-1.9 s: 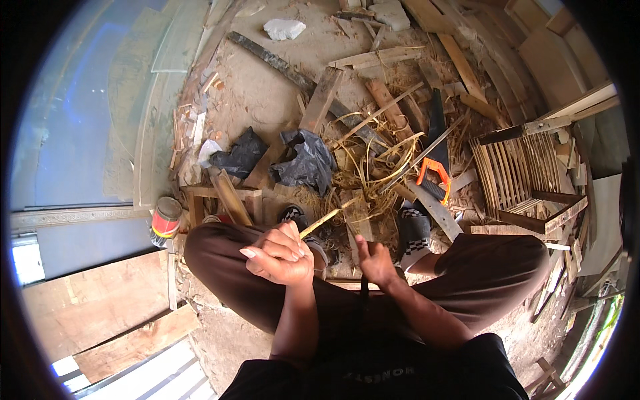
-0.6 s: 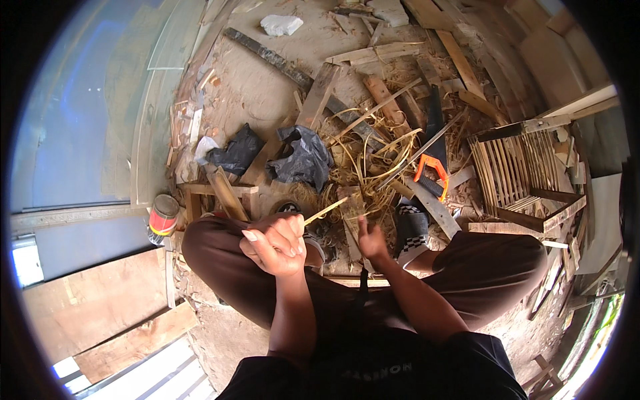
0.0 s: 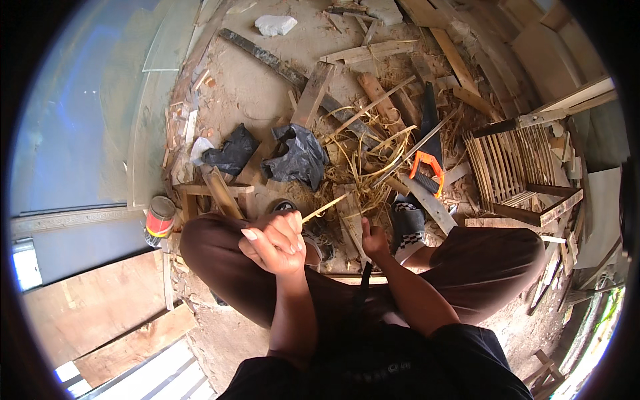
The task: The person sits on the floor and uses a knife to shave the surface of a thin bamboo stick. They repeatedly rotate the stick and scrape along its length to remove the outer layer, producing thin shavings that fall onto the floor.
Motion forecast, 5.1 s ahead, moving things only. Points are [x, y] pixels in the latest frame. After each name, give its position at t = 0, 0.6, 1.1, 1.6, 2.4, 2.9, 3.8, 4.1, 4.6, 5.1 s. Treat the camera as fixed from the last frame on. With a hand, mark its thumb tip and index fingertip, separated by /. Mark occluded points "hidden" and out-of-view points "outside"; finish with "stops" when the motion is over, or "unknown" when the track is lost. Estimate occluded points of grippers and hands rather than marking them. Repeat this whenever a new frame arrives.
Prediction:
thin bamboo stick: [312, 215] [306, 219] [301, 227] [309, 225] [312, 224] [313, 222] [321, 212] [317, 222] [307, 227] [304, 229]
long knife with wooden handle: [363, 216] [371, 219] [307, 204] [309, 204] [344, 220] [331, 213] [320, 222] [320, 230] [296, 230] [314, 235]
left hand: [238, 234]/[283, 255] [233, 235]/[273, 254] [228, 235]/[269, 254] [242, 234]/[281, 256] [239, 242]/[284, 261] [255, 237]/[283, 257] [268, 214]/[281, 239] [267, 226]/[284, 251] [246, 244]/[274, 266] [251, 240]/[272, 264]
right hand: [365, 221]/[366, 240] [368, 219]/[371, 238] [324, 231]/[334, 249] [327, 236]/[333, 256] [346, 226]/[351, 250] [338, 231]/[350, 256] [336, 243]/[343, 260] [339, 253]/[343, 267] [322, 264]/[326, 279] [334, 257]/[343, 272]

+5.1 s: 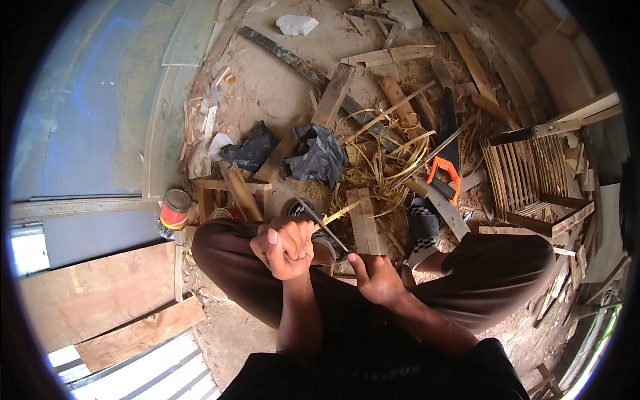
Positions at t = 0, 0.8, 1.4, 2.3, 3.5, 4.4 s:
thin bamboo stick: [322, 224] [322, 222] [324, 217] [322, 221] [322, 216] [330, 213]
long knife with wooden handle: [330, 232] [322, 232] [342, 219] [346, 219] [316, 203] [327, 200]
left hand: [269, 232]/[288, 257] [257, 229]/[289, 252] [263, 220]/[294, 244] [253, 231]/[290, 248] [258, 228]/[293, 244] [275, 223]/[296, 248]
right hand: [349, 254]/[356, 270] [343, 255]/[353, 271] [353, 233]/[364, 254] [351, 231]/[359, 251] [339, 227]/[343, 239] [348, 226]/[351, 241]

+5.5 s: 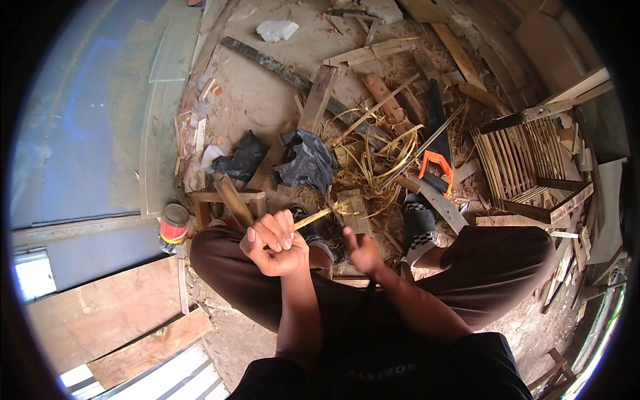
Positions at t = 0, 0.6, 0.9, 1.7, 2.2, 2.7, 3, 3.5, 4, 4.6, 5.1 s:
thin bamboo stick: [308, 220] [305, 219] [305, 220] [304, 220] [305, 219] [300, 221] [291, 226] [190, 134] [245, 125] [232, 133] [254, 125]
long knife with wooden handle: [340, 220] [351, 215] [320, 199] [323, 205] [359, 219] [362, 217] [360, 210] [426, 123] [435, 41] [300, 99] [298, 121]
left hand: [245, 232]/[272, 251] [240, 231]/[268, 249] [243, 231]/[272, 247] [242, 234]/[272, 249] [240, 232]/[269, 246] [234, 235]/[261, 249] [210, 240]/[236, 253] [112, 179]/[128, 180] [146, 140]/[161, 137] [168, 109]/[183, 104] [196, 91]/[214, 85]
right hand: [345, 229]/[352, 248] [353, 219]/[361, 238] [337, 225]/[343, 244] [341, 230]/[344, 236] [359, 222]/[362, 242] [363, 222]/[367, 240] [368, 222]/[375, 237] [404, 153]/[402, 172] [421, 83]/[422, 97] [306, 147]/[314, 152] [302, 166]/[308, 165]

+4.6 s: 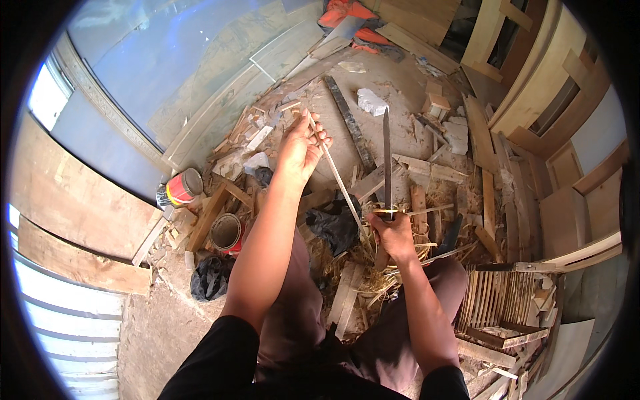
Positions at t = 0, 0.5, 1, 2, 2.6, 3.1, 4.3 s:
thin bamboo stick: [333, 168] [348, 175] [425, 209] [425, 131] [412, 119] [418, 128] [442, 188]
long knife with wooden handle: [388, 180] [376, 193] [455, 201] [441, 191] [433, 192] [453, 207] [462, 212]
left hand: [304, 110]/[316, 116] [330, 117]/[340, 122] [403, 200]/[398, 198] [404, 186]/[395, 190] [392, 181]/[389, 177] [384, 171]/[381, 173] [402, 208]/[403, 205]
right hand: [370, 215]/[372, 221] [359, 226]/[360, 228] [437, 201]/[433, 202] [427, 212]/[414, 212] [422, 213]/[409, 219] [439, 210]/[427, 214] [451, 206]/[445, 199]

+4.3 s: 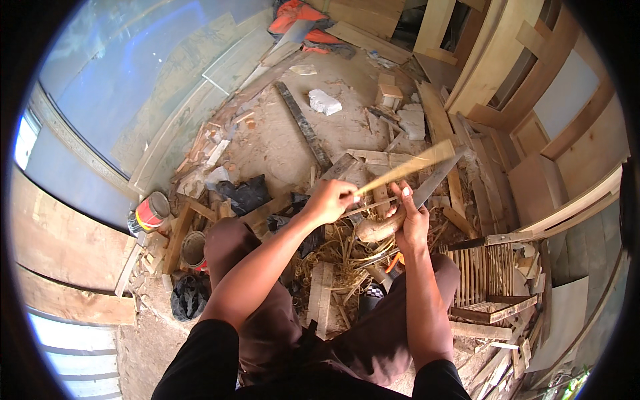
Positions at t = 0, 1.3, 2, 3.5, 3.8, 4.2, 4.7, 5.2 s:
thin bamboo stick: [395, 174] [288, 210] [289, 267] [275, 282] [289, 284] stops
long knife with wooden handle: [419, 195] [380, 207] [377, 218] [293, 290] [312, 293] [300, 284] [319, 292] [317, 290]
left hand: [357, 200]/[358, 197] [278, 191]/[281, 188] [276, 262]/[283, 254] [227, 295]/[247, 292] [253, 305]/[269, 301] [262, 302]/[276, 298] [255, 297]/[270, 295] [256, 297]/[271, 295]
right hand: [406, 190]/[400, 185] [367, 223]/[366, 223] [369, 239]/[367, 240] [317, 317]/[309, 302] [321, 309]/[317, 296] [312, 306]/[306, 294] [319, 304]/[316, 294] [316, 304]/[314, 292]

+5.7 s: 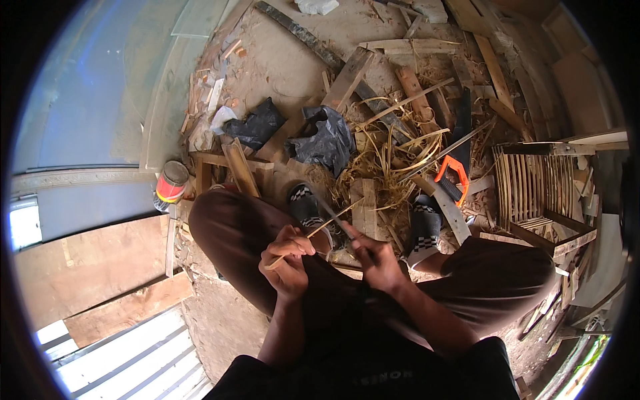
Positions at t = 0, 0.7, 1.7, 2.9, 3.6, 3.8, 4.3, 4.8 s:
thin bamboo stick: [315, 231] [316, 225] [315, 224] [318, 228] [329, 222] [324, 222] [317, 218] [333, 226]
long knife with wooden handle: [333, 216] [331, 215] [374, 212] [353, 221] [331, 205] [363, 208] [336, 216] [333, 217]
left hand: [274, 258]/[298, 251] [283, 244]/[293, 242] [278, 243]/[291, 238] [282, 250]/[290, 243] [304, 245]/[310, 243] [302, 240]/[307, 240] [286, 237]/[292, 237] [312, 238]/[317, 245]
right hand: [354, 245]/[349, 226] [347, 237]/[341, 220] [378, 226]/[376, 215] [369, 242]/[365, 229] [361, 239]/[356, 226] [371, 224]/[369, 229] [354, 241]/[351, 229] [361, 249]/[353, 230]

